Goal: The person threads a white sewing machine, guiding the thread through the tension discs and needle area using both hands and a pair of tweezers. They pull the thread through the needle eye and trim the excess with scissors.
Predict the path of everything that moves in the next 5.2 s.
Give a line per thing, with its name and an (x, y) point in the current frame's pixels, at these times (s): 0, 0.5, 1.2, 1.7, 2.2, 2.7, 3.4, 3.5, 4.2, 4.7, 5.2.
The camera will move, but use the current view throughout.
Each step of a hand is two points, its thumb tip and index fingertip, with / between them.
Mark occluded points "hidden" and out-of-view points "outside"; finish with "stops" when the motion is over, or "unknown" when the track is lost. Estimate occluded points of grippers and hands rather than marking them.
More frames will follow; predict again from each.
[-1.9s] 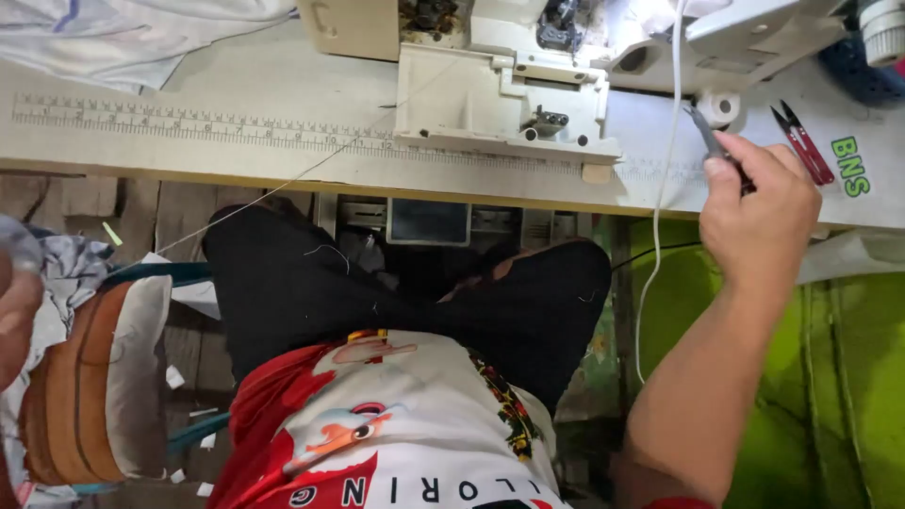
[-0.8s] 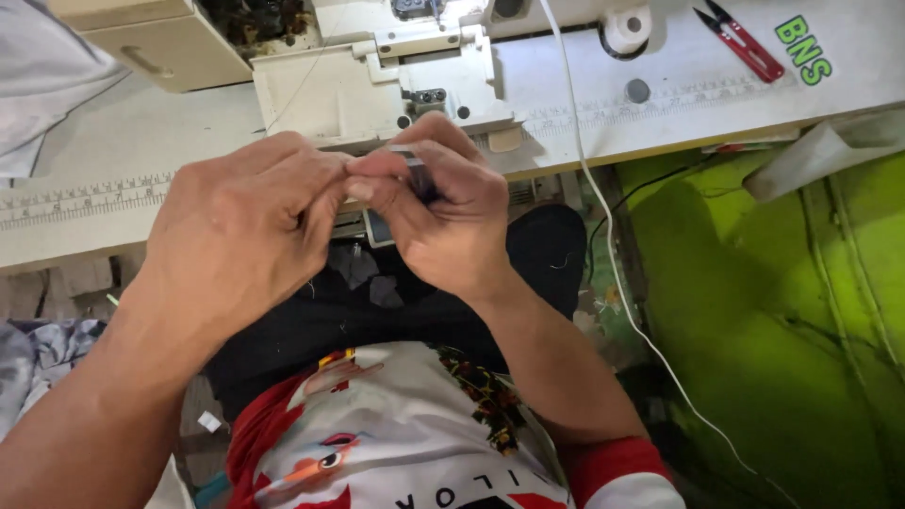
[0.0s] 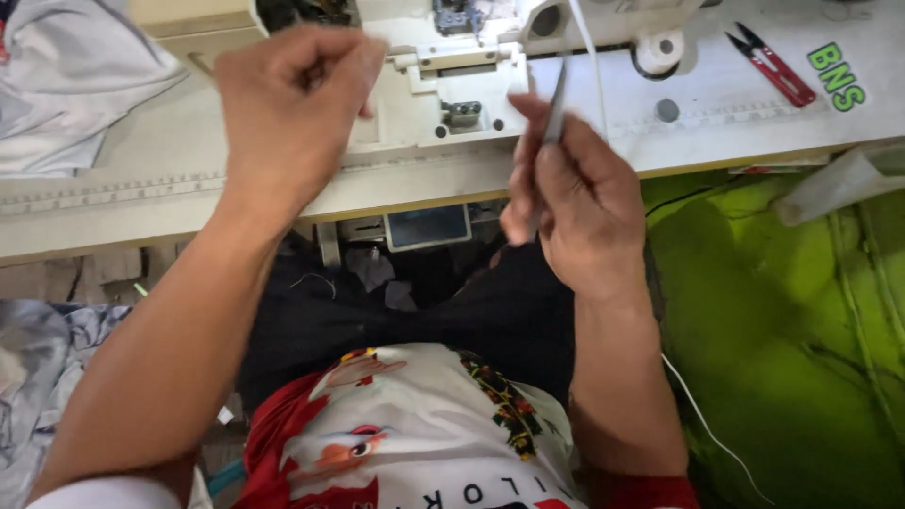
metal tweezers: (553, 130) (465, 145) (475, 116) (647, 77) stops
red thread snips: (772, 65) (772, 65) (772, 65) (772, 65) (732, 44) (814, 41) (465, 201) (437, 171) (412, 133) (424, 132) (413, 80)
thin sewing thread: (385, 45) outside outside (379, 38) (366, 36) (357, 42) (372, 39) (369, 36) (402, 50) (395, 52) (412, 67)
left hand: (378, 44)/(385, 58) outside/(408, 2) (421, 2)/(428, 12) (360, 48)/(360, 44) (349, 44)/(353, 38) (343, 47)/(352, 50) (352, 52)/(357, 47) (352, 49)/(358, 43) (386, 64)/(391, 64) (384, 55)/(384, 42) (395, 67)/(396, 50)
right hand: (534, 154)/(508, 112) (458, 138)/(443, 139) (483, 118)/(464, 122) (633, 84)/(633, 53) (737, 52)/(744, 47) (835, 57)/(818, 41) (488, 175)/(404, 138) (464, 176)/(393, 134) (427, 90)/(416, 137) (440, 88)/(405, 116) (436, 88)/(408, 114)

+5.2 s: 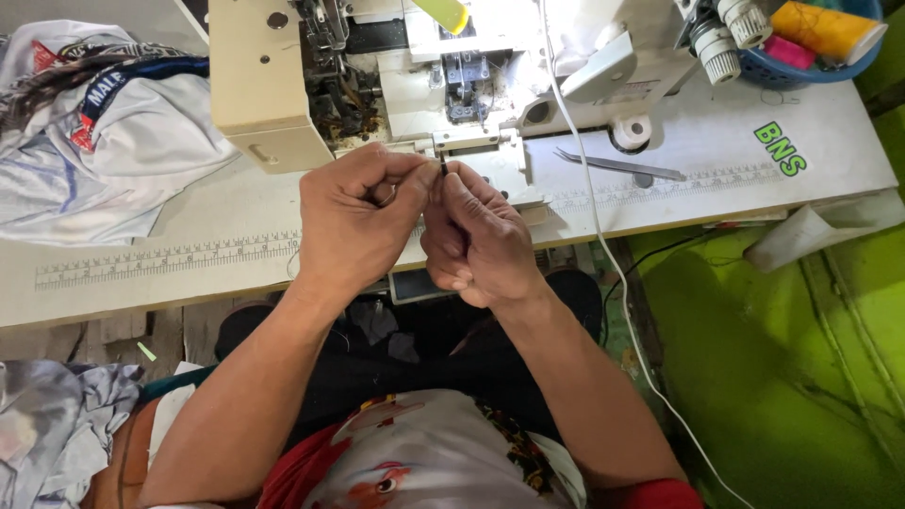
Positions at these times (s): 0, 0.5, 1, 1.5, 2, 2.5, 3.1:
metal tweezers: (622, 165) (622, 165) (622, 165) (633, 169) (599, 218) (499, 186) (501, 187)
red thread snips: (447, 181) (698, 154) (694, 130) (719, 158) stops
thin sewing thread: (438, 164) (415, 139) (440, 131) (452, 127) (449, 123) (449, 120) (452, 130)
left hand: (425, 163)/(426, 152) (403, 143)/(413, 146) (431, 135)/(436, 142) (444, 127)/(444, 130) (442, 121)/(449, 123) (441, 122)/(448, 120) (444, 130)/(452, 126)
right hand: (456, 177)/(433, 197) (679, 159)/(685, 127) (669, 145)/(665, 134) (646, 163)/(647, 164) (595, 229)/(582, 222) (500, 196)/(484, 186) (501, 196)/(481, 186)

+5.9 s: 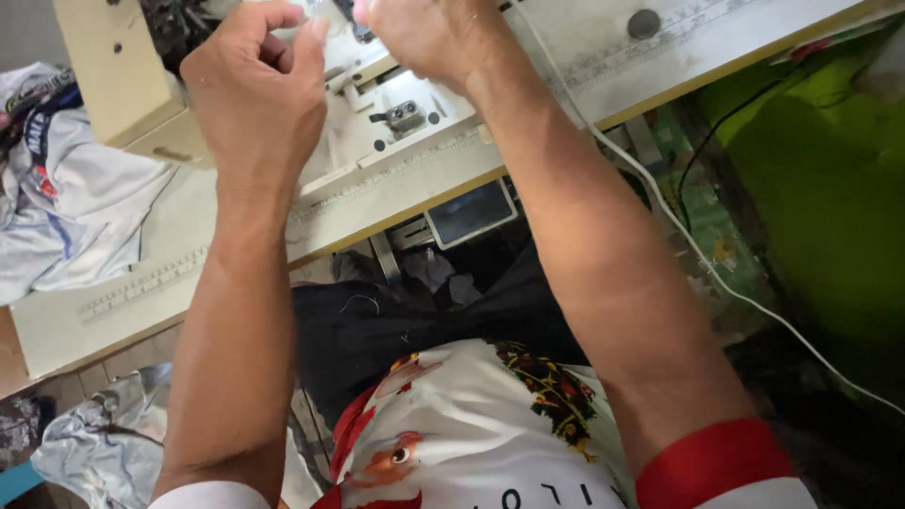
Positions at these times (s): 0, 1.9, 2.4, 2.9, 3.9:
left hand: (311, 21)/(311, 28) (282, 13)/(251, 49) (277, 8)/(247, 55) (266, 4)/(269, 39) outside/(292, 29)

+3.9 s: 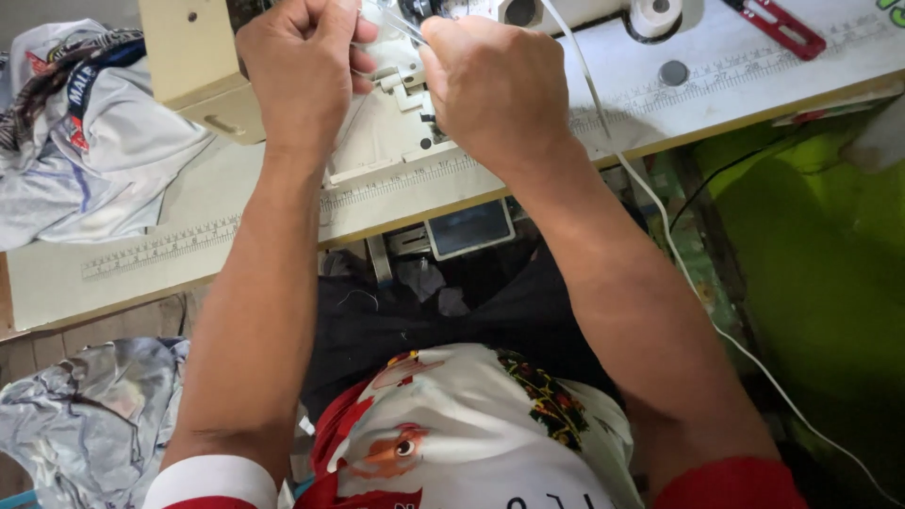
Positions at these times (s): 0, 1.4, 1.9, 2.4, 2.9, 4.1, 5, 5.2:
metal tweezers: (414, 35) (428, 115) (421, 104) (420, 97) (431, 89) (433, 94) (405, 69) (392, 65)
left hand: outside/(364, 42) (377, 0)/(387, 12) outside/(387, 22) outside/(384, 27) outside/(382, 4) (252, 152)/(267, 141) stops
right hand: (439, 49)/(465, 83) (434, 79)/(426, 121) (415, 63)/(415, 112) (405, 56)/(408, 104) (423, 49)/(432, 97) (421, 47)/(437, 51) (404, 15)/outside (413, 61)/(382, 43)

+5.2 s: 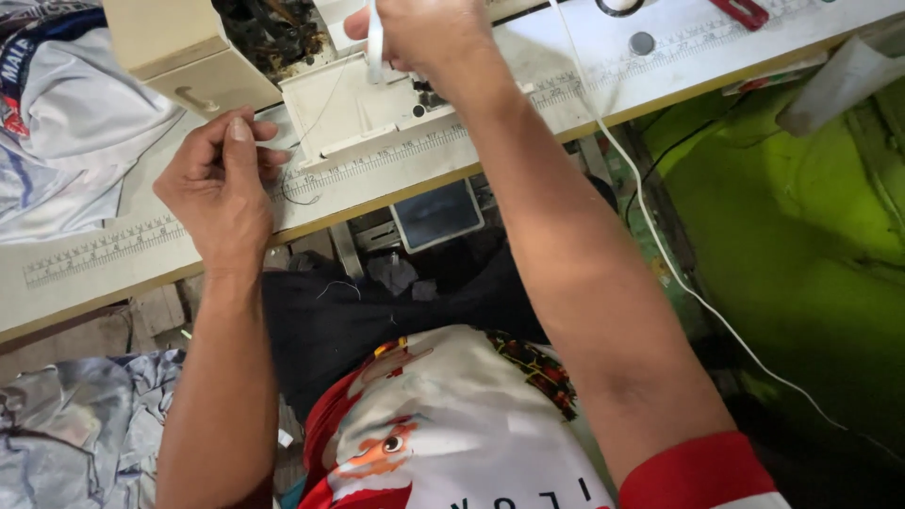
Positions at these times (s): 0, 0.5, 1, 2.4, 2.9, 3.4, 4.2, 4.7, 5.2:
metal tweezers: (375, 35) (361, 33) (358, 36) (354, 17) (356, 16) (359, 17) stops
thin sewing thread: (328, 99) (327, 100) (328, 103) (364, 67) (365, 63) (369, 62) (370, 59) (371, 63) (366, 55)
left hand: (238, 122)/(253, 113) (231, 128)/(249, 120) (239, 128)/(256, 117) (371, 73)/(382, 55) (370, 66)/(380, 53) (372, 69)/(379, 54) (372, 65)/(380, 51) (372, 66)/(380, 54) (367, 58)/(368, 47)
right hand: (398, 30)/(363, 13) (360, 48)/(353, 31) (365, 59)/(375, 58) (361, 43)/(343, 24) (362, 47)/(341, 28) (347, 40)/(373, 20) (351, 32)/(372, 15) (355, 25)/outside (387, 3)/(371, 2)

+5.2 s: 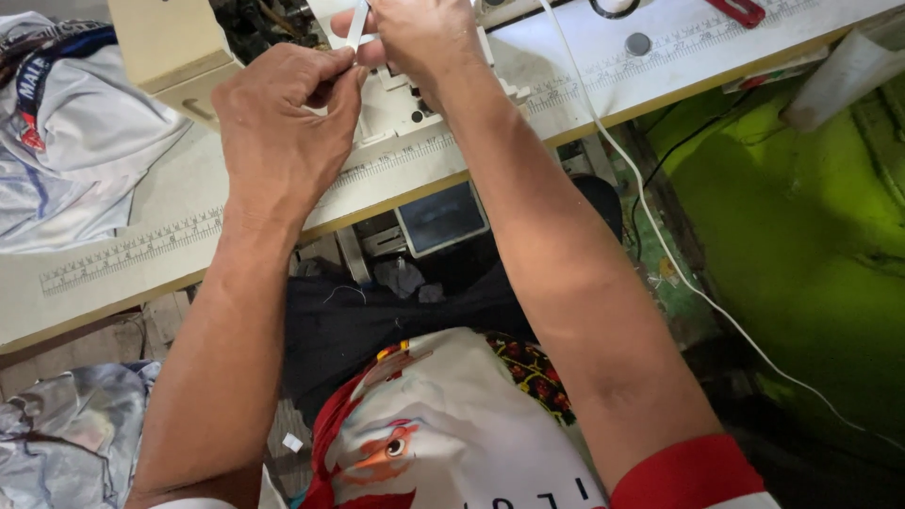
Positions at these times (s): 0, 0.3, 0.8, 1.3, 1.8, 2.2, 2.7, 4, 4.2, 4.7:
metal tweezers: (358, 23) (362, 25) (365, 24) (372, 27) (363, 24) (367, 26) (380, 49) (459, 30) (477, 40) (571, 41)
thin sewing thread: (361, 64) (368, 73) (372, 68) (386, 71) (376, 67) (382, 74) (355, 65) (397, 52) (428, 77) (383, 26)
left hand: (361, 66)/(361, 56) (365, 78)/(367, 64) (371, 73)/(372, 61) (385, 74)/(386, 63) (379, 72)/(381, 60) (383, 77)/(386, 68) (348, 73)/(356, 63) (402, 67)/(384, 94) (416, 77)/(422, 86) (377, 24)/(390, 39)
right hand: (381, 12)/(366, 12) outside outside (372, 17)/(376, 15) (372, 43)/(362, 40) (340, 30)/(385, 22) (389, 6)/(378, 28) (405, 56)/(405, 58) (432, 57)/(439, 79) (536, 52)/(520, 44)

